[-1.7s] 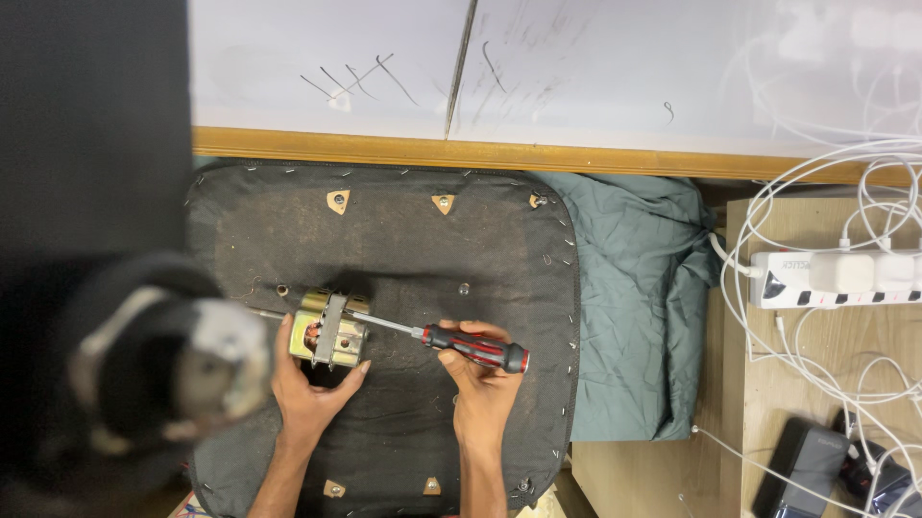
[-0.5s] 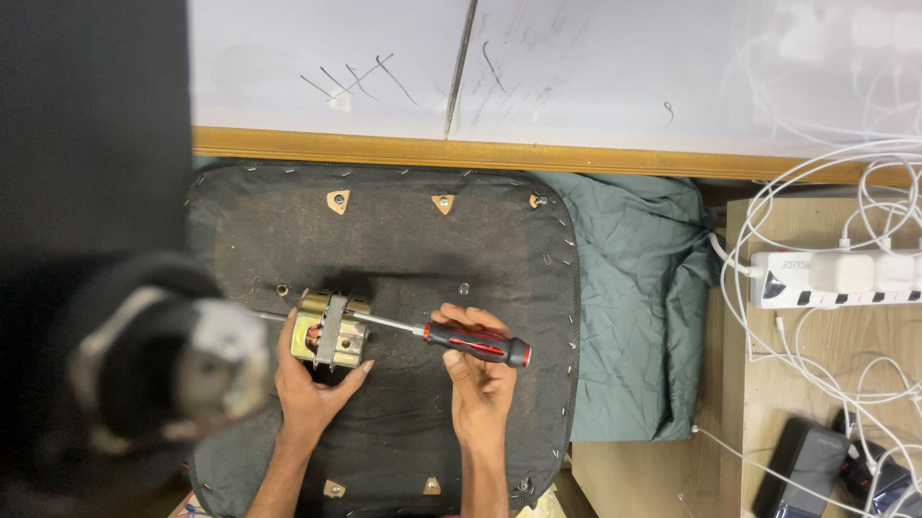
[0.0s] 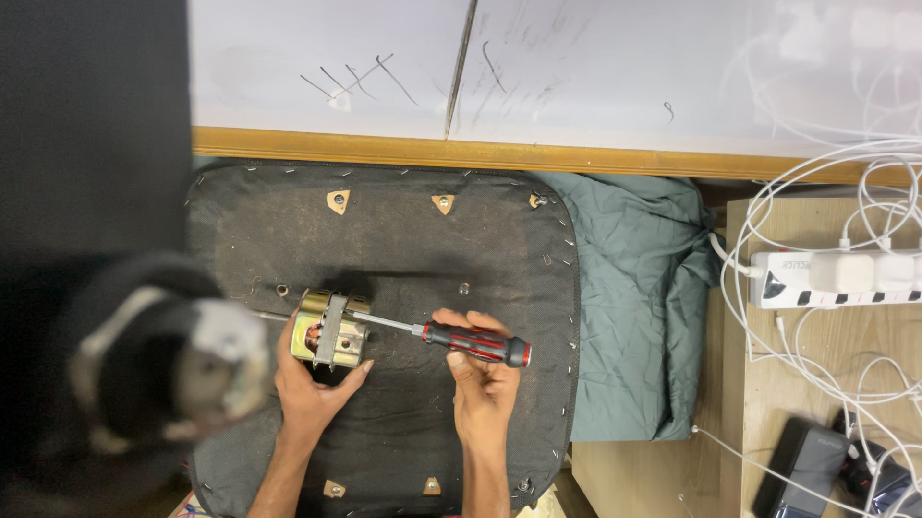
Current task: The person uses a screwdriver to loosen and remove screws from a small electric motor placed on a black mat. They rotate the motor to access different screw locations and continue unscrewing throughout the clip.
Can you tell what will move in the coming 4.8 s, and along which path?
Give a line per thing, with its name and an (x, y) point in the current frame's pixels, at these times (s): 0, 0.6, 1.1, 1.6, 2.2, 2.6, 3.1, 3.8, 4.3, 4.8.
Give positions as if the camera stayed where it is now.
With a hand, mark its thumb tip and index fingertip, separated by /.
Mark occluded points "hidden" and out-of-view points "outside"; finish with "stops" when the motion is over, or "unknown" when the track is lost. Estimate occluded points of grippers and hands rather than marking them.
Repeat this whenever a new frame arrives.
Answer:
small metal electric motor: (329, 329) (330, 329) (329, 329) (330, 329) (319, 327) (316, 326) (306, 327) (311, 326) stops
red and black screwdriver: (461, 338) (463, 336) (460, 342) (461, 340) (480, 340) (464, 360) (453, 362) (452, 355) (457, 350) (437, 365)
left hand: (368, 361)/(298, 312) (368, 362)/(299, 314) (367, 362)/(301, 314) (368, 360)/(299, 312) (340, 359)/(276, 314) (337, 360)/(303, 328) (327, 360)/(297, 332) (341, 359)/(307, 338) (346, 361)/(313, 341) (353, 362)/(313, 337)
right hand: (449, 354)/(470, 320) (447, 353)/(470, 319) (445, 357)/(467, 322) (450, 350)/(471, 319) (495, 338)/(494, 328) (480, 366)/(473, 351) (462, 365)/(463, 351) (466, 356)/(462, 343) (478, 350)/(469, 338) (447, 366)/(444, 353)

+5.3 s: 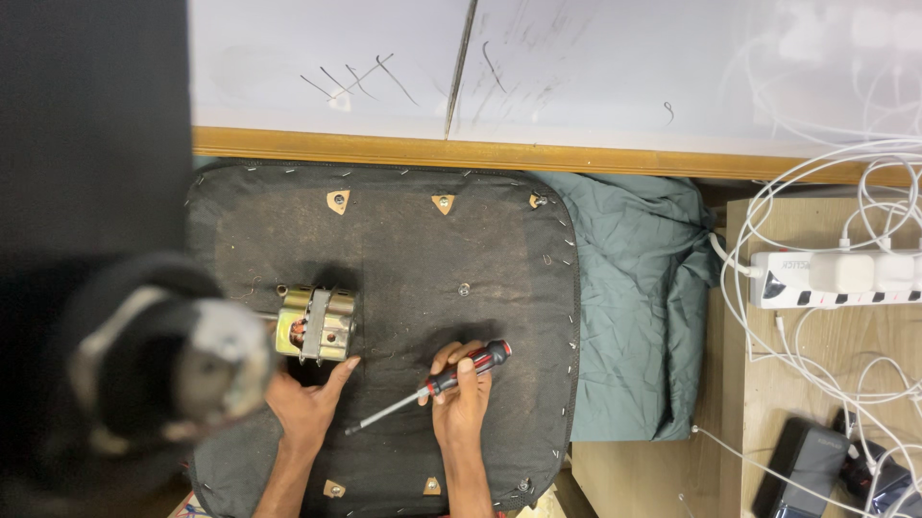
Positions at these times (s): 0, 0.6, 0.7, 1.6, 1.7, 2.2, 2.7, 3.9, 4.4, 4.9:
red and black screwdriver: (449, 377) (438, 371) (436, 376) (436, 373) (436, 370) (433, 362) (438, 363) (456, 407) (491, 397) (488, 403)
left hand: (351, 361)/(302, 333) (333, 361)/(282, 316) (326, 359)/(280, 316) (328, 361)/(278, 318) (329, 362)/(279, 319) (328, 360)/(283, 320) (331, 359)/(283, 317) (385, 363)/(298, 308) (319, 355)/(281, 310) (303, 340)/(321, 313)
right hand: (466, 359)/(454, 361) (439, 374)/(442, 358) (430, 379)/(437, 363) (426, 392)/(429, 368) (427, 383)/(430, 358) (414, 373)/(426, 347) (436, 369)/(442, 348) (425, 395)/(449, 383) (463, 387)/(484, 375) (460, 392)/(481, 381)

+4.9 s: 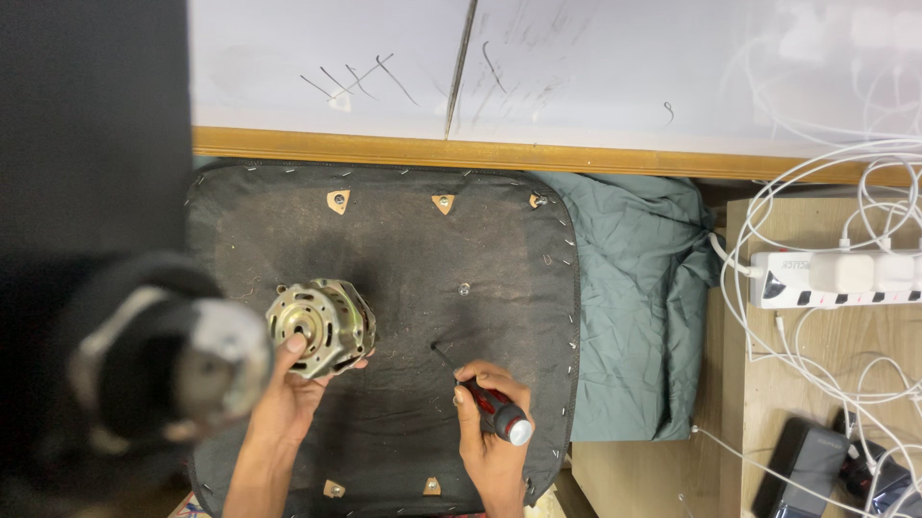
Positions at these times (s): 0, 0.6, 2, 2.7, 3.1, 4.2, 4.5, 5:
small metal electric motor: (320, 328) (319, 354) (376, 352) (383, 330) (381, 335) (385, 335) (383, 331) (360, 315)
red and black screwdriver: (488, 403) (446, 436) (428, 368) (432, 352) (472, 342) (458, 421) (446, 410) (397, 355)
left hand: (303, 340)/(321, 313) (276, 363)/(315, 328) (361, 385)/(381, 346) (359, 369)/(394, 344) (404, 385)/(343, 306) (418, 363)/(357, 304) (420, 359)/(349, 301) (398, 359)/(331, 293)
right hand: (460, 392)/(482, 381) (415, 404)/(430, 401) (370, 388)/(402, 332) (378, 367)/(411, 309) (453, 360)/(471, 320) (424, 420)/(465, 388) (416, 401)/(450, 371) (376, 365)/(393, 316)

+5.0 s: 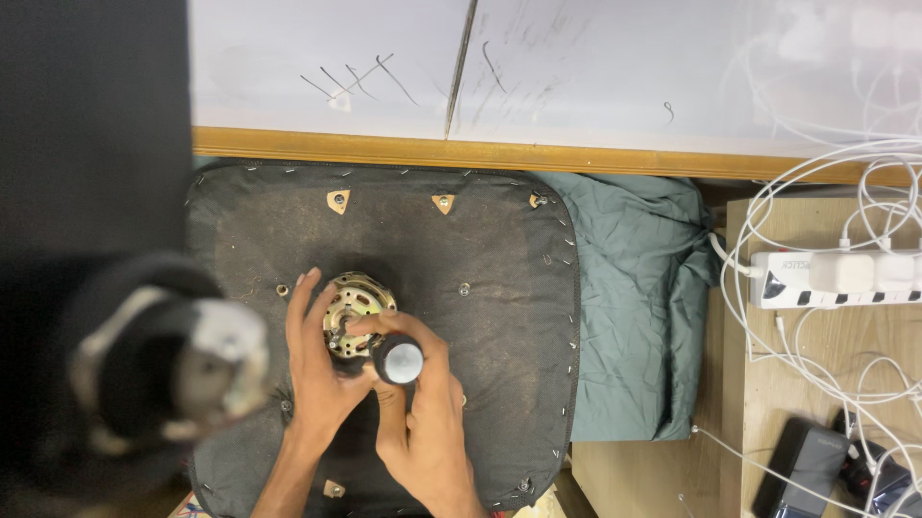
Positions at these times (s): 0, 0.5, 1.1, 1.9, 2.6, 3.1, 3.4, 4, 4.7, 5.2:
red and black screwdriver: (393, 355) (405, 369) (418, 365) (396, 384) (423, 369) (421, 356) (420, 373) (401, 386) (400, 386) (424, 366)
left hand: (396, 359)/(328, 293) (384, 332)/(345, 281) stops
right hand: (373, 365)/(389, 317) (357, 361)/(395, 323) (375, 372)/(400, 330) (377, 370)/(378, 334) (373, 362)/(395, 324) (368, 371)/(400, 331) (365, 370)/(410, 320) (356, 373)/(385, 340) (351, 367)/(382, 332) (369, 373)/(397, 329)

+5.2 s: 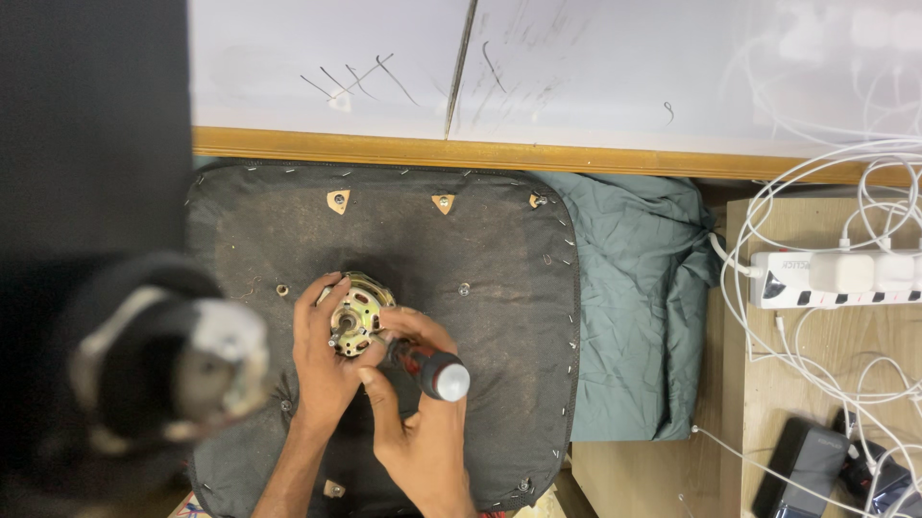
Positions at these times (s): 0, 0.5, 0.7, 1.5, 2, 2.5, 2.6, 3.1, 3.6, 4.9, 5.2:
red and black screwdriver: (425, 366) (395, 383) (415, 386) (423, 374) (403, 375) (401, 368) (395, 387) (392, 398) (428, 353) (415, 370) (430, 360)
left hand: (386, 334)/(344, 282) (380, 333)/(346, 280) (388, 337)/(346, 284) (391, 346)/(326, 286) (383, 348)/(322, 288) (371, 342)/(321, 286) stops
right hand: (370, 373)/(398, 328) (374, 378)/(373, 342) (361, 364)/(390, 332) (365, 369)/(397, 334) (363, 371)/(379, 331) (371, 377)/(375, 338) (353, 368)/(370, 332) (346, 369)/(386, 329) (378, 367)/(394, 332) (367, 380)/(396, 336) (369, 375)/(409, 328)

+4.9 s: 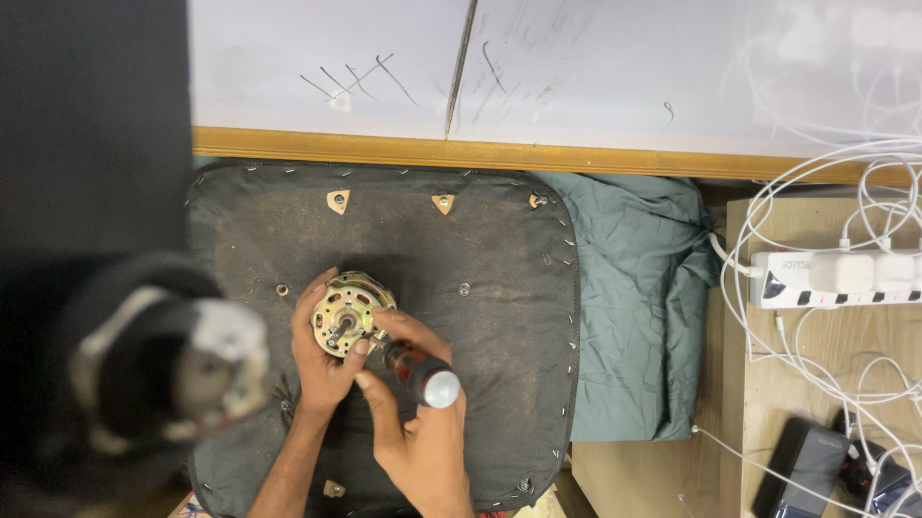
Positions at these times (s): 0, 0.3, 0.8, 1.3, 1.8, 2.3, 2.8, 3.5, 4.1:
red and black screwdriver: (415, 370) (429, 360) (428, 367) (394, 406) (425, 371) (409, 389) (437, 371) (425, 376) (427, 371)
left hand: (367, 335)/(322, 286) (369, 337)/(323, 286) (382, 347)/(323, 287) (379, 346)/(325, 295) (385, 354)/(325, 297) (378, 349)/(324, 296) stops
right hand: (367, 380)/(396, 336) (369, 375)/(409, 328) (383, 368)/(398, 331) (361, 386)/(383, 354) (384, 385)/(407, 346) (370, 380)/(393, 346) (387, 384)/(420, 339) (388, 383)/(405, 341) (387, 383)/(404, 339)

